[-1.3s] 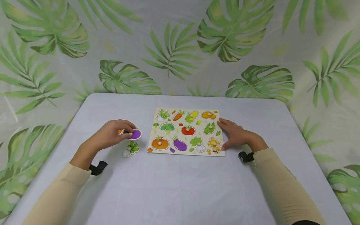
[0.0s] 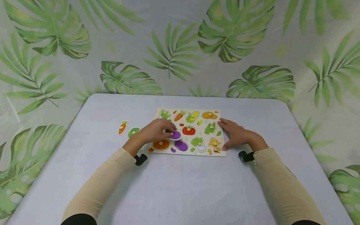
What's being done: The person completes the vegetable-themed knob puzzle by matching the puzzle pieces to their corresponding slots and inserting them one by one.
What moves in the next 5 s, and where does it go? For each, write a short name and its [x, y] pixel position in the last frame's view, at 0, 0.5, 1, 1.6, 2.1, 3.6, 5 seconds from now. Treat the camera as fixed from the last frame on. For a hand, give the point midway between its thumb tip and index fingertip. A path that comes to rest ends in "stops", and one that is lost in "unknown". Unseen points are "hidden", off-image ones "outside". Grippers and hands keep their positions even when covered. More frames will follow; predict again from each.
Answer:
purple eggplant puzzle piece: [174, 135] [179, 145] stops
left hand: [177, 135] [181, 144] [182, 144] [185, 145] [184, 145] [139, 127] [142, 132]

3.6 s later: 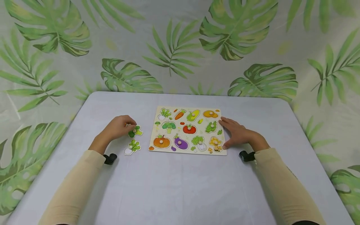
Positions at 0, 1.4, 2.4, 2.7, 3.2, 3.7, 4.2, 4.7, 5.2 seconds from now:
green broccoli puzzle piece: [135, 131] [138, 131] [148, 127] [156, 127] [167, 129] stops
left hand: [139, 125] [143, 131] [151, 126] [160, 127] [169, 129] [171, 128] stops

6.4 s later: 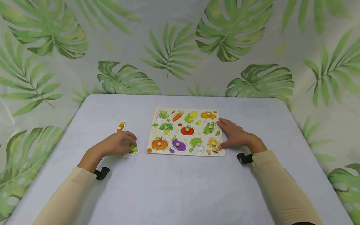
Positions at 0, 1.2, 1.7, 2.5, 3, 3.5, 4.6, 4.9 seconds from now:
white radish puzzle piece: [130, 150] [132, 151] [135, 149] [145, 123] [157, 118] [161, 117] stops
left hand: [136, 146] [136, 150] [138, 150] [148, 123] [157, 117] [163, 117] stops

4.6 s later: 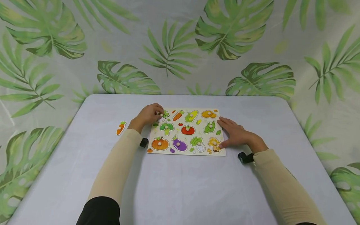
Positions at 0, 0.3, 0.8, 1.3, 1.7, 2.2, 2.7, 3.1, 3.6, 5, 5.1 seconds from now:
orange carrot puzzle piece: [121, 128] [121, 128] [121, 128] [121, 128] [121, 128] [121, 128] [121, 128] [121, 128] [121, 128] [132, 108] [136, 107]
left hand: [165, 115] [165, 115] [164, 115] [154, 112] [136, 116] [125, 124] [124, 127] [124, 128] [124, 128] [136, 109] [140, 107]

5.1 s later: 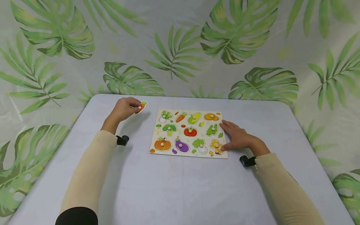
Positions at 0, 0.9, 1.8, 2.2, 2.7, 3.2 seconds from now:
orange carrot puzzle piece: [141, 108] [179, 115] [181, 117] stops
left hand: [144, 108] [181, 114] [183, 116] stops

